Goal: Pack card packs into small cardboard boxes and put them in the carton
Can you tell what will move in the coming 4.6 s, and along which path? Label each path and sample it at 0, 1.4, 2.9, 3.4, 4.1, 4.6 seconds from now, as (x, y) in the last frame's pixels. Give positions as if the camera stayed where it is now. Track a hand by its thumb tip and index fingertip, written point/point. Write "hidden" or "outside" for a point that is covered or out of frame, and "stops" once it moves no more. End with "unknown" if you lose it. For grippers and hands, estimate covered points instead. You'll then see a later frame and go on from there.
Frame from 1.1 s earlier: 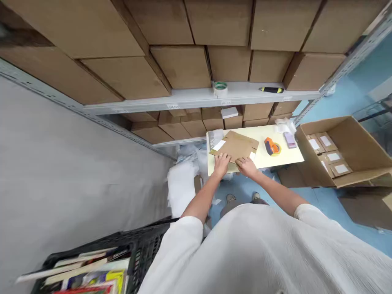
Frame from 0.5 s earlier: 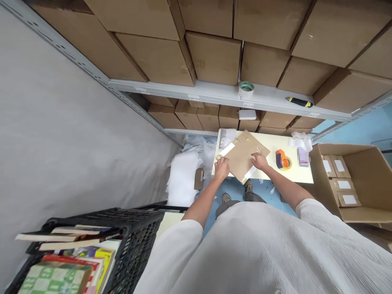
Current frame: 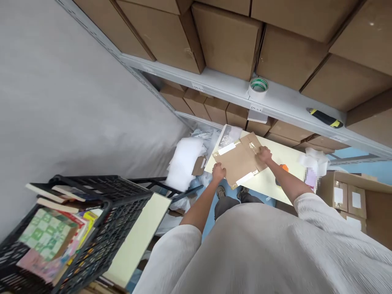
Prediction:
small cardboard box: (240, 160) (259, 157) (259, 159) (257, 165) (258, 165) (261, 164)
left hand: (223, 170)/(222, 164) (243, 158)/(244, 150) (243, 155)/(245, 144) (241, 159)/(244, 148) (247, 161)/(250, 152) (257, 169)/(261, 163)
right hand: (257, 154)/(258, 149) (278, 161)/(283, 150) (277, 166)/(278, 157) (274, 172)/(273, 160) (275, 172)/(275, 159) (286, 180)/(285, 175)

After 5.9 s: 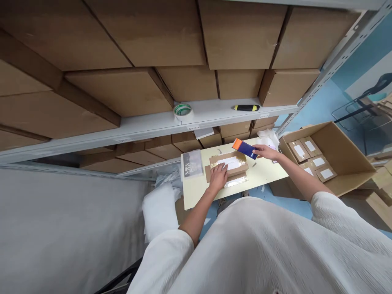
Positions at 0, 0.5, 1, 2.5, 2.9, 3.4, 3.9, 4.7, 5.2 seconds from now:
orange and blue tape dispenser: (246, 149) (233, 156) (242, 157) (228, 160) (226, 161) (225, 161) (226, 162) (258, 155) (262, 154)
left hand: (227, 173)/(229, 166) (226, 174)/(229, 166) (224, 170)/(227, 165) (204, 169)/(197, 166) (208, 168)/(204, 167) (211, 169)/(209, 167) (222, 173)/(217, 156) stops
right hand: (252, 152)/(248, 150) (237, 160)/(237, 156) (248, 164)/(245, 157) (241, 162)/(238, 157) (240, 162)/(236, 157) (240, 162)/(236, 158) (239, 163)/(234, 157) (269, 157)/(264, 154) (271, 157)/(266, 153)

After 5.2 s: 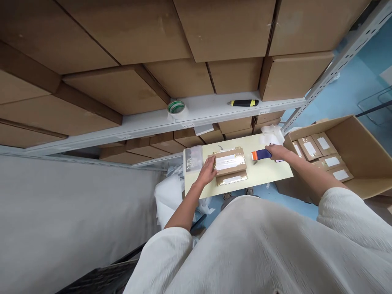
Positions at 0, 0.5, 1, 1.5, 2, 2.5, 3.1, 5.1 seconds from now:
small cardboard box: (231, 164) (231, 164) (231, 165) (230, 166) (230, 166) (231, 165) (227, 166) (222, 154)
orange and blue tape dispenser: (262, 154) (252, 156) (253, 158) (261, 159) (264, 157) (263, 157) (265, 155) (265, 155)
left hand: (217, 170)/(215, 155) (218, 170)/(216, 156) (218, 171)/(217, 157) (218, 171)/(217, 157) (217, 171)/(216, 158) (218, 171)/(217, 157) (216, 158)/(210, 153) (201, 155)/(197, 152)
right hand: (272, 157)/(267, 152) (259, 161)/(254, 151) (257, 164)/(255, 155) (262, 159)/(264, 161) (262, 161)/(266, 159) (258, 159)/(262, 156) (236, 154)/(241, 146) (242, 152)/(243, 146)

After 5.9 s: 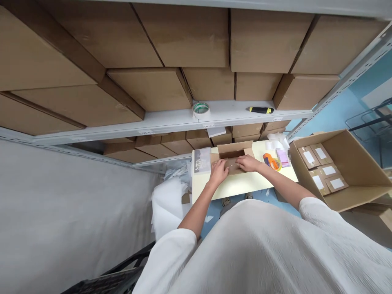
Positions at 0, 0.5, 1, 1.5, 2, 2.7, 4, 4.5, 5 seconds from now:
bubble-wrapped card pack: (202, 160) (202, 160) (202, 160) (202, 160) (203, 160) (201, 161) (240, 160) stops
left hand: (228, 167)/(229, 161) (229, 176)/(227, 166) (226, 172)/(225, 165) (199, 165)/(194, 161) (199, 167)/(193, 163) (199, 167)/(195, 165) (228, 160)/(231, 156) (219, 157)/(223, 153) (218, 175)/(220, 159)
right hand: (239, 165)/(236, 165) (245, 165)/(247, 151) (247, 171)/(244, 151) (248, 172)/(245, 150) (248, 172)/(246, 149) (248, 172)/(245, 150) (251, 170)/(251, 148) (253, 165)/(256, 148) (257, 148)/(253, 146)

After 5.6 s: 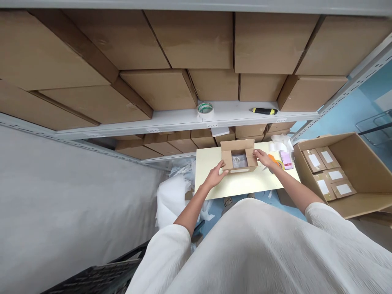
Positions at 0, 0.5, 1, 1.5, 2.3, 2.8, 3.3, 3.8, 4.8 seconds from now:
orange and blue tape dispenser: (274, 162) (274, 162) (274, 162) (274, 162) (272, 163) (273, 163) (258, 151) (246, 152) (253, 154)
left hand: (226, 171)/(225, 161) (226, 165)/(222, 154) (226, 164)/(221, 154) (233, 168)/(234, 159) (233, 168)/(233, 159) (233, 168)/(233, 160) (233, 168)/(234, 159) (230, 169)/(231, 159) (239, 155)/(236, 153)
right hand: (254, 150)/(251, 152) (248, 146)/(251, 136) (250, 157)/(248, 154) (245, 168)/(247, 155) (269, 169)/(271, 166) (271, 168)/(272, 166) (264, 154)/(260, 152) (248, 158)/(248, 154) (258, 161)/(257, 155)

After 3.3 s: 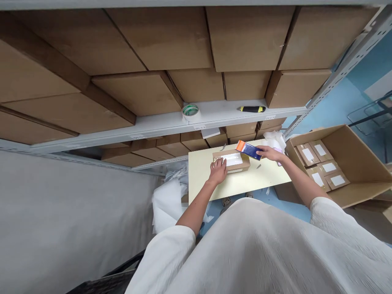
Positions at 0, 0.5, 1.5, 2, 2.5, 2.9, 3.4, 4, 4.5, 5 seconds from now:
orange and blue tape dispenser: (249, 150) (231, 154) (241, 153) (238, 155) (230, 156) (223, 156) (220, 157) (219, 156) (222, 158) (249, 152)
left hand: (225, 169)/(227, 160) (223, 170)/(224, 160) (230, 156)/(227, 154) (230, 157)/(224, 150) (208, 160)/(200, 156) (205, 164)/(199, 159) (210, 162)/(206, 161) (214, 166)/(212, 161) (223, 168)/(220, 153) (222, 168)/(220, 153)
right hand: (255, 153)/(252, 151) (239, 159)/(240, 154) (249, 161)/(248, 154) (248, 162)/(243, 154) (245, 161)/(242, 154) (241, 159)/(239, 154) (238, 159)/(237, 154) (237, 160)/(236, 154) (242, 159)/(237, 154) (264, 156)/(260, 152)

